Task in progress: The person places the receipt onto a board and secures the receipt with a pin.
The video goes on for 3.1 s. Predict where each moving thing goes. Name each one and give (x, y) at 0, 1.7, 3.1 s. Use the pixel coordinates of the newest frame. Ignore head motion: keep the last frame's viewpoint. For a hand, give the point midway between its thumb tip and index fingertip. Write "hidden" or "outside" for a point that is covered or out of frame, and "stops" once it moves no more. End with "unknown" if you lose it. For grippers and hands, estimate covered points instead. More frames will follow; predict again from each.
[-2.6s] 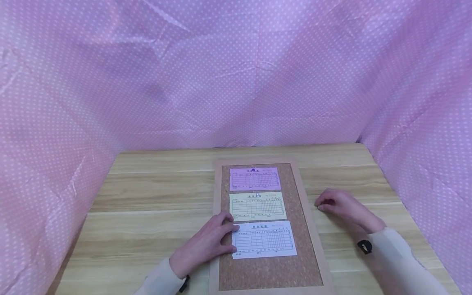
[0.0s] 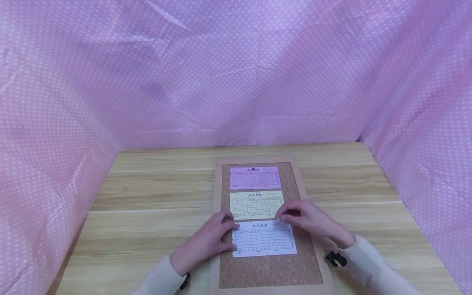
small push pin: (277, 220) (262, 223) hidden
right hand: (278, 222) (262, 225) unknown

